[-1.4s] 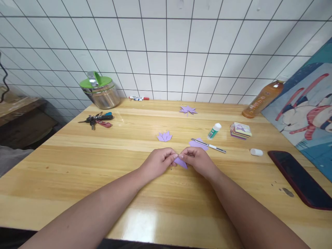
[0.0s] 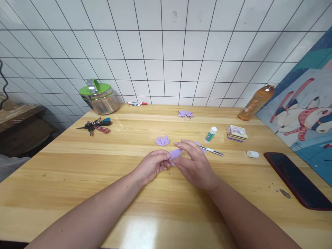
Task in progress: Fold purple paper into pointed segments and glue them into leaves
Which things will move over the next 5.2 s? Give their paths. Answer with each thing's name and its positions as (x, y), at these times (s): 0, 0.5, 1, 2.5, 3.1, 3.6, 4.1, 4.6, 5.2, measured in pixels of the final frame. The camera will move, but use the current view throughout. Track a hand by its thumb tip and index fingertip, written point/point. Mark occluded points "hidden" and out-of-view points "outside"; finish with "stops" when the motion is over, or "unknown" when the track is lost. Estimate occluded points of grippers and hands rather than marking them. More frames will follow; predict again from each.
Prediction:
left hand: (171, 156)/(172, 158) (173, 155)/(174, 156) (171, 153)/(172, 157) (177, 157)/(177, 162) (178, 159)/(177, 162) (177, 158)/(177, 158) stops
right hand: (180, 162)/(172, 162) (179, 161)/(172, 157) (180, 160)/(178, 148) (177, 154)/(180, 156) (178, 152)/(182, 157) (178, 154)/(179, 156) (176, 157)/(177, 155) (182, 151)/(181, 155) (176, 156)/(177, 156)

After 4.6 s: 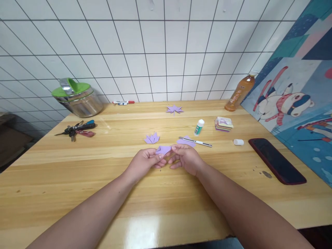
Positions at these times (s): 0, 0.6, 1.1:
right hand: (171, 147)/(170, 151) (165, 153)/(166, 152) (167, 150)/(166, 153)

